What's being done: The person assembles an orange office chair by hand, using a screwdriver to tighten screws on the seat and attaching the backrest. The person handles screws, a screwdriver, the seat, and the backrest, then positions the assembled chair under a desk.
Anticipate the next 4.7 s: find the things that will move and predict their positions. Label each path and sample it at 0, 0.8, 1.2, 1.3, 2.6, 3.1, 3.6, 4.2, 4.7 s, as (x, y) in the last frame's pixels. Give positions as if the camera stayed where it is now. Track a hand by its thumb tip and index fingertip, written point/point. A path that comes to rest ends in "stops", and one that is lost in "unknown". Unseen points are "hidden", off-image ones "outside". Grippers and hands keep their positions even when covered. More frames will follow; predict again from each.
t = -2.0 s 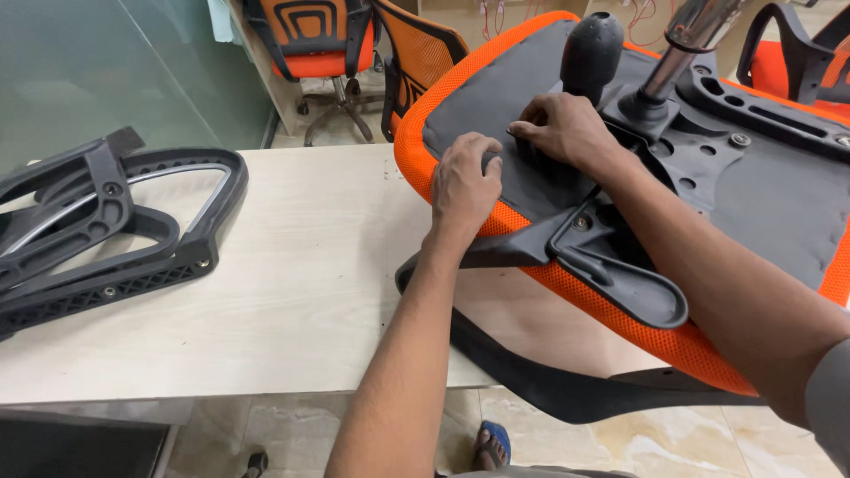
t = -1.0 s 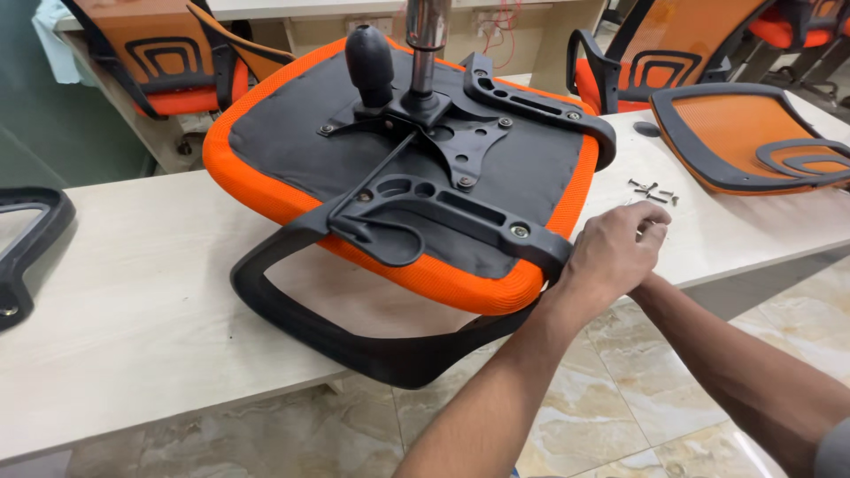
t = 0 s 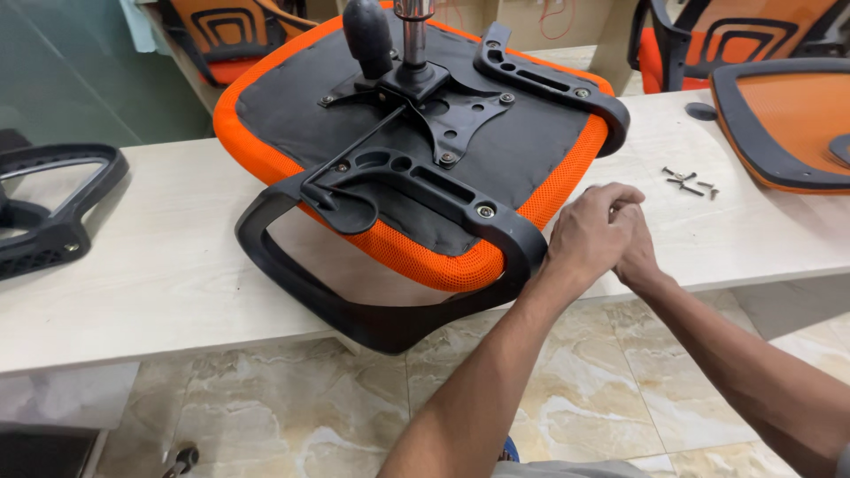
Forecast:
black-handled screwdriver: (615, 210) (406, 28) (280, 15) (284, 12) outside outside outside stops
left hand: (629, 212)/(637, 198) (358, 115)/(373, 102) (276, 85)/(284, 79) (272, 79)/(281, 75) (277, 54)/(291, 43) (299, 60)/(305, 56) (292, 52)/(298, 48) (297, 58)/(298, 52) (287, 48)/(293, 49)
right hand: (583, 224)/(592, 204) outside outside outside outside outside outside outside outside

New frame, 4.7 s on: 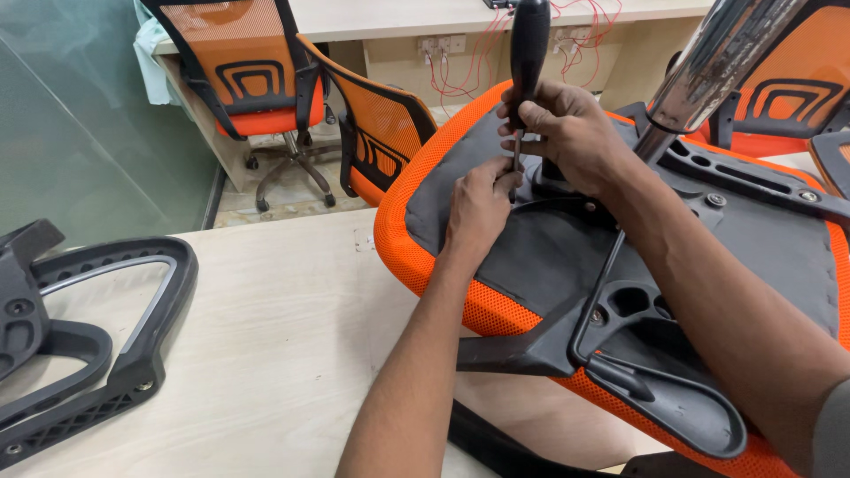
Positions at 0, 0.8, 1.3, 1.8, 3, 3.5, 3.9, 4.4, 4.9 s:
black-handled screwdriver: (522, 96) (527, 97) (530, 102) (529, 104) (519, 102) (528, 97) (519, 101) (537, 105) (520, 98)
left hand: (516, 171)/(515, 169) (516, 176)/(514, 169) (520, 182)/(520, 178) (515, 183)/(519, 179) (510, 189)/(513, 187) (512, 187)/(515, 188) (512, 187)/(513, 185) (511, 186)/(516, 182) (518, 179)/(518, 177)
right hand: (524, 103)/(508, 100) (520, 110)/(516, 101) (527, 114)/(508, 102) (528, 106)/(508, 102) (522, 124)/(505, 121) (525, 98)/(509, 101) (519, 109)/(500, 102) (514, 120)/(516, 110) (519, 109)/(501, 101)

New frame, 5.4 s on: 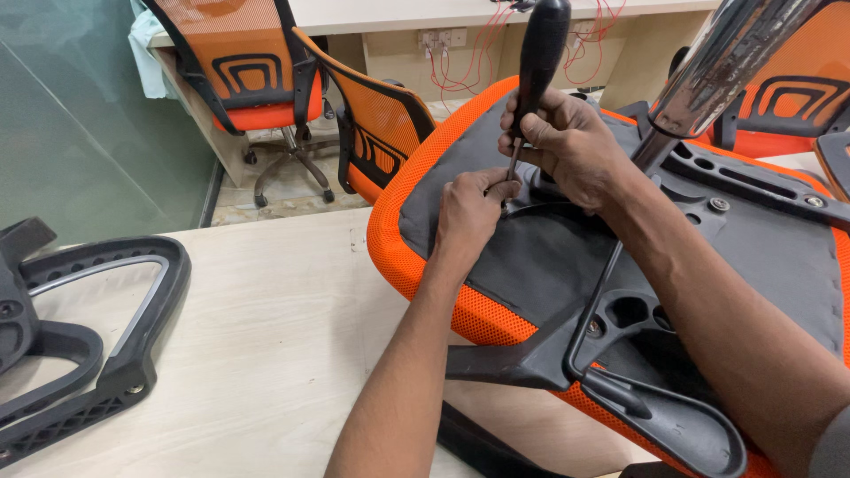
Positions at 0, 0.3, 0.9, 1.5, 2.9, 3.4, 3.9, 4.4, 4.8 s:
left hand: (517, 182)/(515, 177) (511, 186)/(513, 182) (512, 182)/(512, 180) (511, 183)/(511, 182) (505, 181)/(509, 183) (509, 181)/(509, 182) (514, 181)/(513, 189) (509, 190)/(513, 194) (510, 180)/(508, 188)
right hand: (519, 116)/(509, 106) (514, 130)/(516, 115) (526, 110)/(514, 104) (514, 111)/(508, 107) (515, 100)/(497, 101) (517, 104)/(502, 107) (552, 40)/(507, 64) (531, 56)/(526, 82) (505, 25)/(516, 52)

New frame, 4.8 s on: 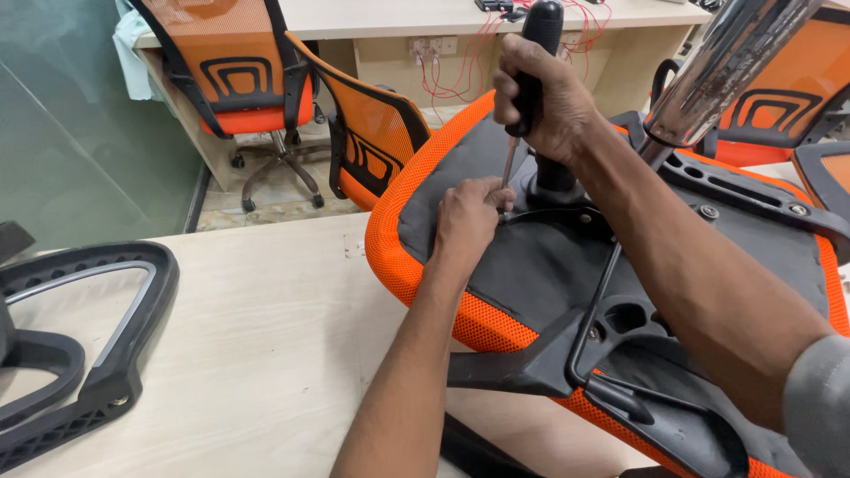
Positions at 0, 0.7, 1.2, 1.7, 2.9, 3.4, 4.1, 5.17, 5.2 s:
right hand: (509, 39)/(518, 65) (500, 59)/(508, 83) (517, 51)/(525, 71) (488, 67)/(491, 67) (500, 59)/(517, 74) (517, 48)/(530, 71) (501, 54)/(523, 84) (482, 75)/(504, 106) (478, 77)/(498, 104)

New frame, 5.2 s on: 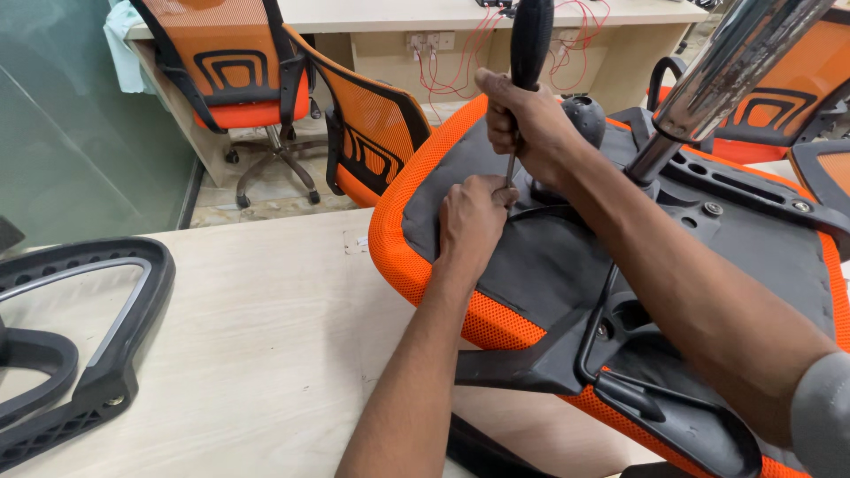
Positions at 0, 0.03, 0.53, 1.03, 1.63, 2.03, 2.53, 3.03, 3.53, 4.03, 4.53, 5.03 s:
black-handled screwdriver: (521, 88) (520, 88) (526, 87) (542, 83) (613, 126) (733, 206) (692, 231) (679, 259) (849, 364) (788, 348) (749, 338) (764, 302)
left hand: (517, 187)/(513, 193) (518, 188)/(513, 194) (519, 187)/(516, 191) (514, 186)/(514, 186) (519, 199)/(518, 191) (537, 201)/(544, 196) (547, 233)/(551, 227) (573, 409)/(568, 395) outside outside outside outside
right hand: (484, 70)/(506, 101) (479, 71)/(500, 99) (506, 119)/(511, 104) (519, 108)/(517, 93) (570, 135)/(584, 125) (716, 186)/(732, 175) (711, 222)/(702, 219) (701, 265)/(689, 261) outside outside/(831, 410) (806, 381)/(804, 359) (817, 340)/(813, 325)

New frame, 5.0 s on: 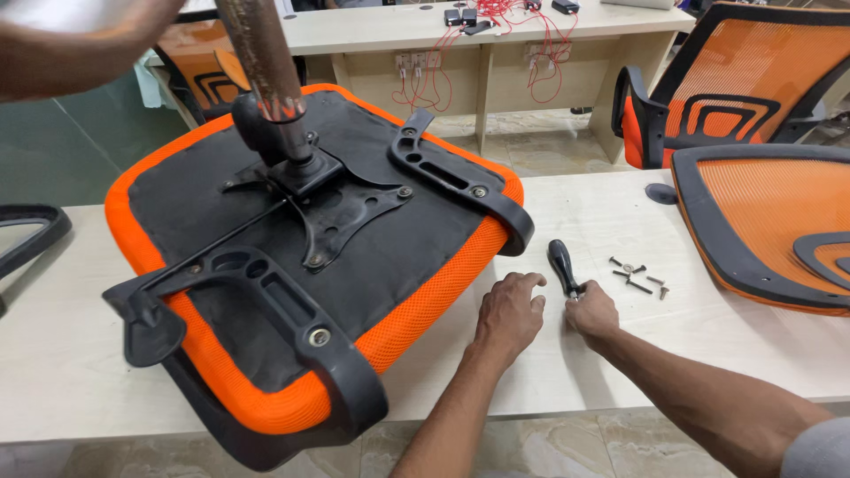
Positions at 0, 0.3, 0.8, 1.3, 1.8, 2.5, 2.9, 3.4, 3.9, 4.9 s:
orange office chair seat with armrests and metal column: (308, 239) (308, 239) (308, 239) (308, 239) (308, 239) (340, 214) (344, 207) (348, 205) (337, 226) (301, 247)
black-handled screwdriver: (567, 276) (586, 252) (645, 251) (634, 244) stops
bunch of loose dark screws: (637, 278) (637, 278) (637, 278) (621, 273) (615, 281) (621, 269) stops
left hand: (540, 299)/(538, 282) (597, 302)/(584, 281) (625, 319)/(604, 298) (623, 315)/(604, 293) (616, 322)/(601, 308) (518, 237)/(513, 245) (452, 191)/(445, 189) (356, 151)/(303, 146) (298, 110)/(276, 117) (245, 111)/(229, 130)
right hand: (573, 304)/(582, 293) (612, 265)/(610, 257) (675, 258)/(674, 237) (616, 267)/(620, 242) (619, 274)/(616, 272) (500, 242)/(492, 247) (480, 243)/(476, 245) (482, 213)/(467, 225) (472, 190)/(456, 197) (436, 202)/(422, 211)

